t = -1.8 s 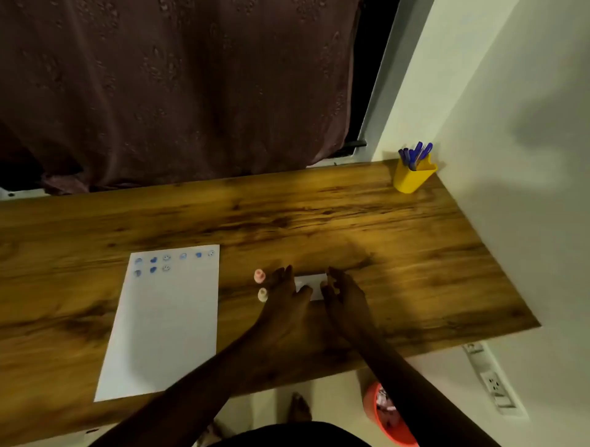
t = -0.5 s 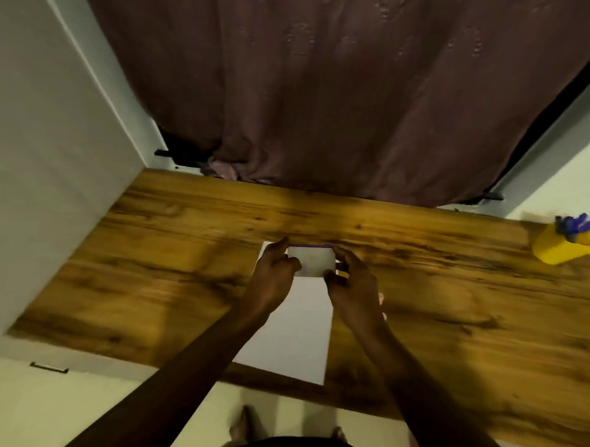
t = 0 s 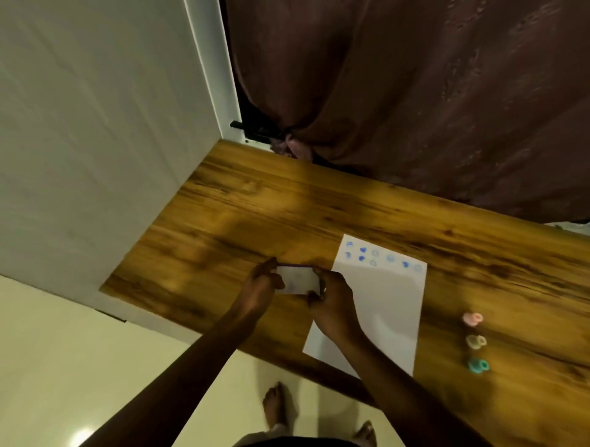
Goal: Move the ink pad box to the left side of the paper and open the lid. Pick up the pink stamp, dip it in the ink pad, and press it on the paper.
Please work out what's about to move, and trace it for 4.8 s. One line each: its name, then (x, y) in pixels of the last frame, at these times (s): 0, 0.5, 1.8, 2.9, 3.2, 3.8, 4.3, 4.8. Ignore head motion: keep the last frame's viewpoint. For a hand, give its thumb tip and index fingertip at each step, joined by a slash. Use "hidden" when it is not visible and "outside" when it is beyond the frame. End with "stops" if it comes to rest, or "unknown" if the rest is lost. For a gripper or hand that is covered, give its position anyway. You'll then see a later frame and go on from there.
pink stamp: (473, 319) (473, 319) (473, 319) (473, 319) (473, 319) (469, 307) (465, 295) (396, 284)
left hand: (282, 285)/(281, 264) (272, 288)/(277, 271) (275, 292)/(274, 266) (309, 285)/(308, 264) (383, 300)/(381, 275) (438, 327)/(437, 303) (448, 307)/(435, 281) (385, 288)/(378, 264)
right hand: (302, 292)/(311, 266) (297, 296)/(304, 272) (305, 261)/(308, 263) (351, 262)/(353, 259) (430, 285)/(431, 278) (475, 314)/(483, 310) (479, 286)/(475, 298) (403, 286)/(398, 276)

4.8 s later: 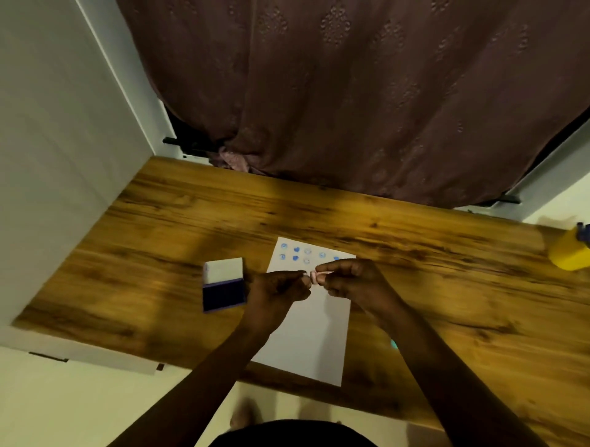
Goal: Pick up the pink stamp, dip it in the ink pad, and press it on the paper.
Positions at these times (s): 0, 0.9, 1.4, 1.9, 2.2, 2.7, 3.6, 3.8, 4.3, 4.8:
pink stamp: (317, 277) (223, 298) (217, 297) (311, 264) (332, 263) (328, 264) (346, 268) (345, 290) (390, 303) (439, 317)
pink stamp cap: (307, 279) (168, 275) (182, 268) (236, 267) (257, 271) (266, 269) (313, 279) (325, 282) (381, 299) hidden
left hand: (306, 281)/(300, 261) (169, 278)/(171, 275) (184, 271)/(186, 267) (237, 272)/(238, 266) (261, 277)/(260, 268) (269, 272)/(269, 268) (297, 279)/(298, 264) (327, 290)/(329, 273) (377, 307)/(384, 291) (411, 314)/(405, 291)
right hand: (320, 277)/(318, 269) (221, 301)/(221, 291) (219, 293)/(220, 288) (304, 260)/(310, 266) (328, 260)/(333, 261) (324, 261)/(330, 258) (347, 268)/(343, 267) (347, 294)/(344, 284) (393, 308)/(387, 298) (438, 315)/(444, 320)

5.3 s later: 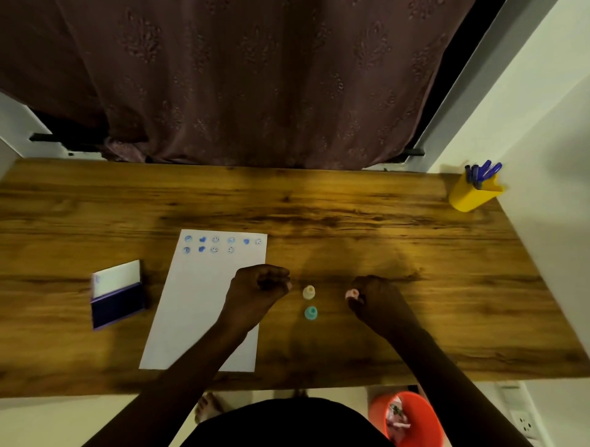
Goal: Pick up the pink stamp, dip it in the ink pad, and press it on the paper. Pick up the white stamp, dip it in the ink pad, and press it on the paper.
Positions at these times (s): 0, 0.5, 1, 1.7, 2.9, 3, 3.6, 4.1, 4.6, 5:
white stamp: (309, 292) (307, 290) (250, 272) (156, 279) (134, 301) (135, 301) (226, 249) (249, 246) (248, 247) (253, 244)
white stamp cap: hidden hidden hidden (107, 282) (66, 292) (68, 289) (130, 276) (153, 269) (158, 263) (163, 261)
left hand: (291, 284)/(289, 272) (271, 285)/(270, 274) (240, 286)/(236, 257) (107, 291)/(110, 283) (64, 298)/(70, 289) (64, 295)/(71, 287) (130, 286)/(128, 277) (152, 273)/(157, 268) (157, 268)/(161, 263) (166, 267)/(167, 257)
right hand: (349, 291)/(352, 296) (301, 293)/(310, 288) (249, 263)/(252, 275) (144, 285)/(148, 271) (124, 308)/(130, 290) (123, 305)/(131, 284) (219, 248)/(222, 252) (243, 245)/(249, 243) (242, 246)/(247, 240) (244, 245)/(249, 246)

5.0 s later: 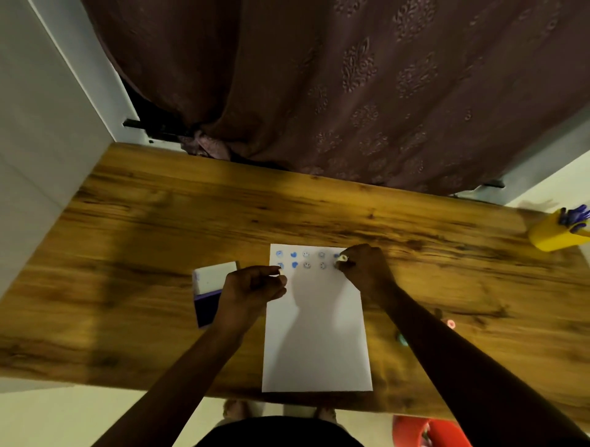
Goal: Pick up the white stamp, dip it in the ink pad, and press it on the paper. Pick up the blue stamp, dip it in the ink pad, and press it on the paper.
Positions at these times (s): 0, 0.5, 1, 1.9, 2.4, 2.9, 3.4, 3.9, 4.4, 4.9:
white stamp: (342, 259) (386, 290) (420, 308) (470, 321) (463, 327) stops
blue stamp: (403, 340) (403, 340) (403, 340) (403, 340) (403, 340) (403, 337) (383, 315) (327, 298) (229, 308) (221, 310)
white stamp cap: (280, 272) (343, 288) (414, 305) hidden hidden hidden hidden hidden hidden hidden
blue stamp cap: hidden hidden hidden hidden hidden hidden hidden hidden (178, 305) (160, 299)
left hand: (286, 279)/(281, 268) (360, 300)/(364, 282) (408, 317)/(421, 297) (438, 320)/(435, 305) (434, 325)/(428, 312) (420, 320)/(415, 309) (391, 324)/(394, 305) (316, 306)/(310, 284) (179, 313)/(182, 303) (161, 306)/(163, 297)
right hand: (338, 260)/(340, 262) (392, 292)/(385, 288) (429, 314)/(421, 300) (474, 323)/(474, 324) (471, 330)/(469, 330) (420, 340)/(418, 323) (393, 313)/(395, 315) (335, 307)/(331, 291) (223, 317)/(222, 294) (219, 313)/(218, 295)

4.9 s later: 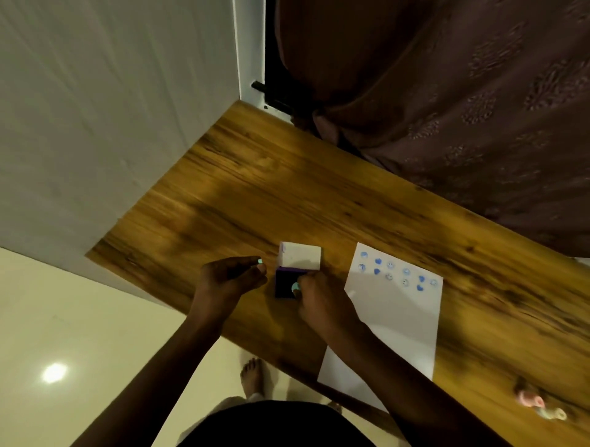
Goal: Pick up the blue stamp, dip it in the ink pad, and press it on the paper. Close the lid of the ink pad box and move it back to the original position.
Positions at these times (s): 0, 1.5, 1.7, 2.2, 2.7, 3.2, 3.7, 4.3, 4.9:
blue stamp: (296, 288) (439, 292) (434, 294) (434, 291) (490, 307) (517, 387) (534, 417) (579, 430) (573, 422)
blue stamp cap: (260, 262) (376, 292) (376, 291) (385, 292) (429, 314) (510, 379) hidden hidden hidden
left hand: (261, 269)/(261, 260) (378, 301)/(373, 287) (379, 300)/(374, 286) (388, 301)/(384, 284) (429, 325)/(431, 307) (502, 388)/(517, 367) (519, 421)/(524, 399) (559, 444)/(545, 413) (545, 428)/(542, 406)
right hand: (300, 292)/(302, 275) (438, 291)/(443, 288) (435, 293)/(440, 287) (430, 295)/(439, 288) (497, 309)/(489, 307) (528, 397)/(517, 382) (561, 421)/(535, 427) (578, 436)/(580, 426) (584, 440)/(589, 414)

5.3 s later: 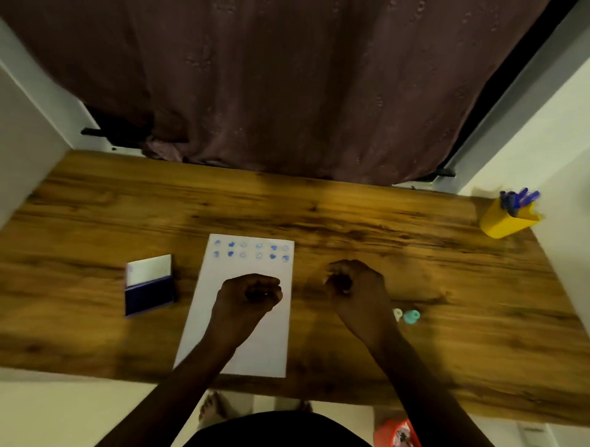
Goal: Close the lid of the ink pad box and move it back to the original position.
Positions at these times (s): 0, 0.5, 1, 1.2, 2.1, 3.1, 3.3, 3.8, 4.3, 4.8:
ink pad box with white lid: (149, 284) (149, 284) (155, 282) (156, 283) (158, 282) (162, 297) (162, 298) (169, 297) (261, 286) (362, 339)
left hand: (280, 295)/(281, 283) (158, 286)/(156, 281) (122, 290)/(124, 288) (132, 290)/(125, 294) (132, 287)/(130, 282) (135, 303)/(135, 300) (138, 303)/(135, 300) (146, 301)/(143, 295) (239, 286)/(236, 271) (346, 333)/(343, 322)
right hand: (327, 282)/(326, 268) (208, 264)/(211, 261) (176, 267)/(180, 265) (176, 270)/(178, 266) (178, 269)/(175, 259) (175, 291)/(176, 279) (179, 293)/(177, 282) (187, 290)/(186, 280) (279, 289)/(287, 275) (388, 344)/(388, 334)

